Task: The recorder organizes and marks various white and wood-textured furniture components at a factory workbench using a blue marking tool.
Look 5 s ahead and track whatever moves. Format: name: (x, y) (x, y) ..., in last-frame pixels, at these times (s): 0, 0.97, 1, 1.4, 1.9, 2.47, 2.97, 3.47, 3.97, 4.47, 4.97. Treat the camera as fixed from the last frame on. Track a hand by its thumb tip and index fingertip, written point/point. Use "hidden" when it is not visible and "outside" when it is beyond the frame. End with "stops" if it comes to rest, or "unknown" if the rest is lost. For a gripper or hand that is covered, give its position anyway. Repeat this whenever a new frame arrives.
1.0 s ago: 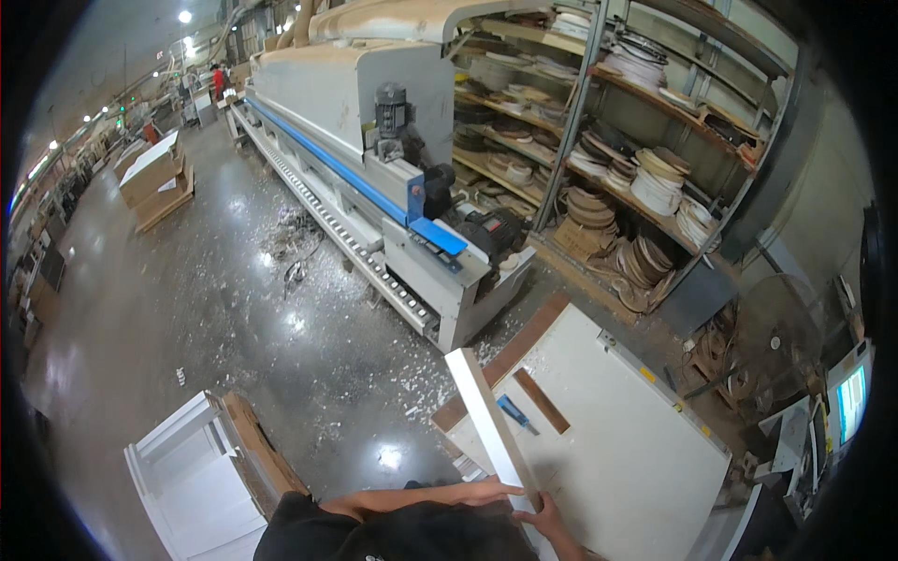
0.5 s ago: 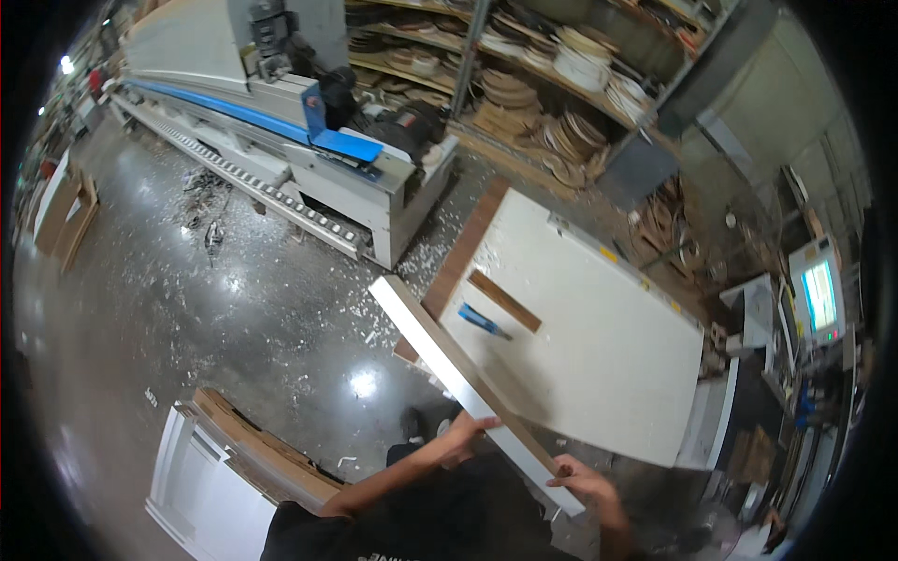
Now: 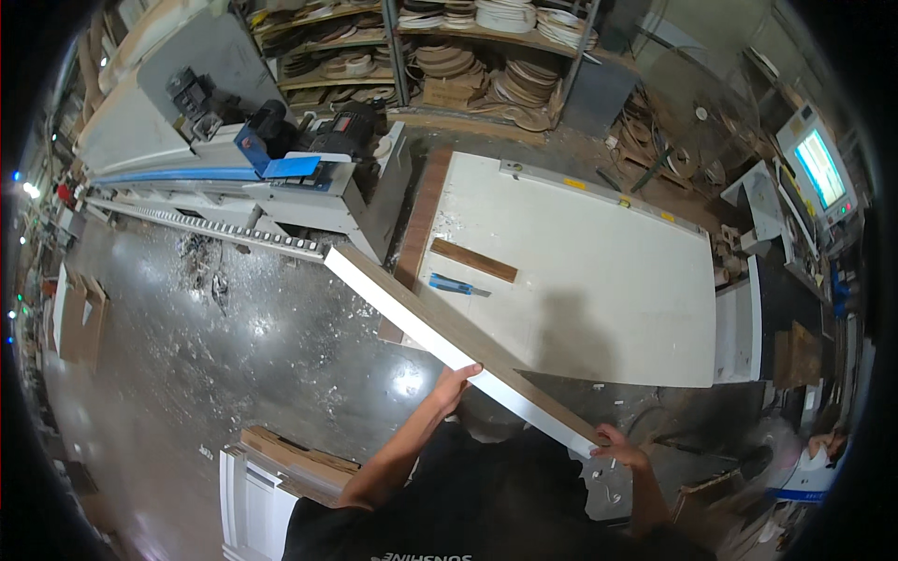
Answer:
long white board with wood-textured side: (460, 358) (689, 394) (691, 398) (705, 408) (719, 354) (723, 342) (727, 347) (721, 334) (721, 334) hidden hidden
left hand: (479, 367)/(476, 355) (659, 388)/(651, 391) (662, 392)/(654, 395) (668, 419)/(660, 418) (570, 399)/(563, 390) (532, 409)/(526, 404) (526, 405)/(519, 399) (483, 416)/(479, 410) (445, 470)/(441, 472) (402, 404)/(395, 401) (329, 425)/(333, 430)
right hand: (591, 457)/(591, 431) (621, 507)/(623, 499) (619, 510)/(620, 503) (617, 503)/(615, 498) (670, 438)/(660, 435) (690, 417)/(679, 414) (699, 417)/(688, 414) (660, 442)/(655, 435) (582, 381)/(581, 380) (434, 326)/(434, 322) (336, 336)/(333, 329)

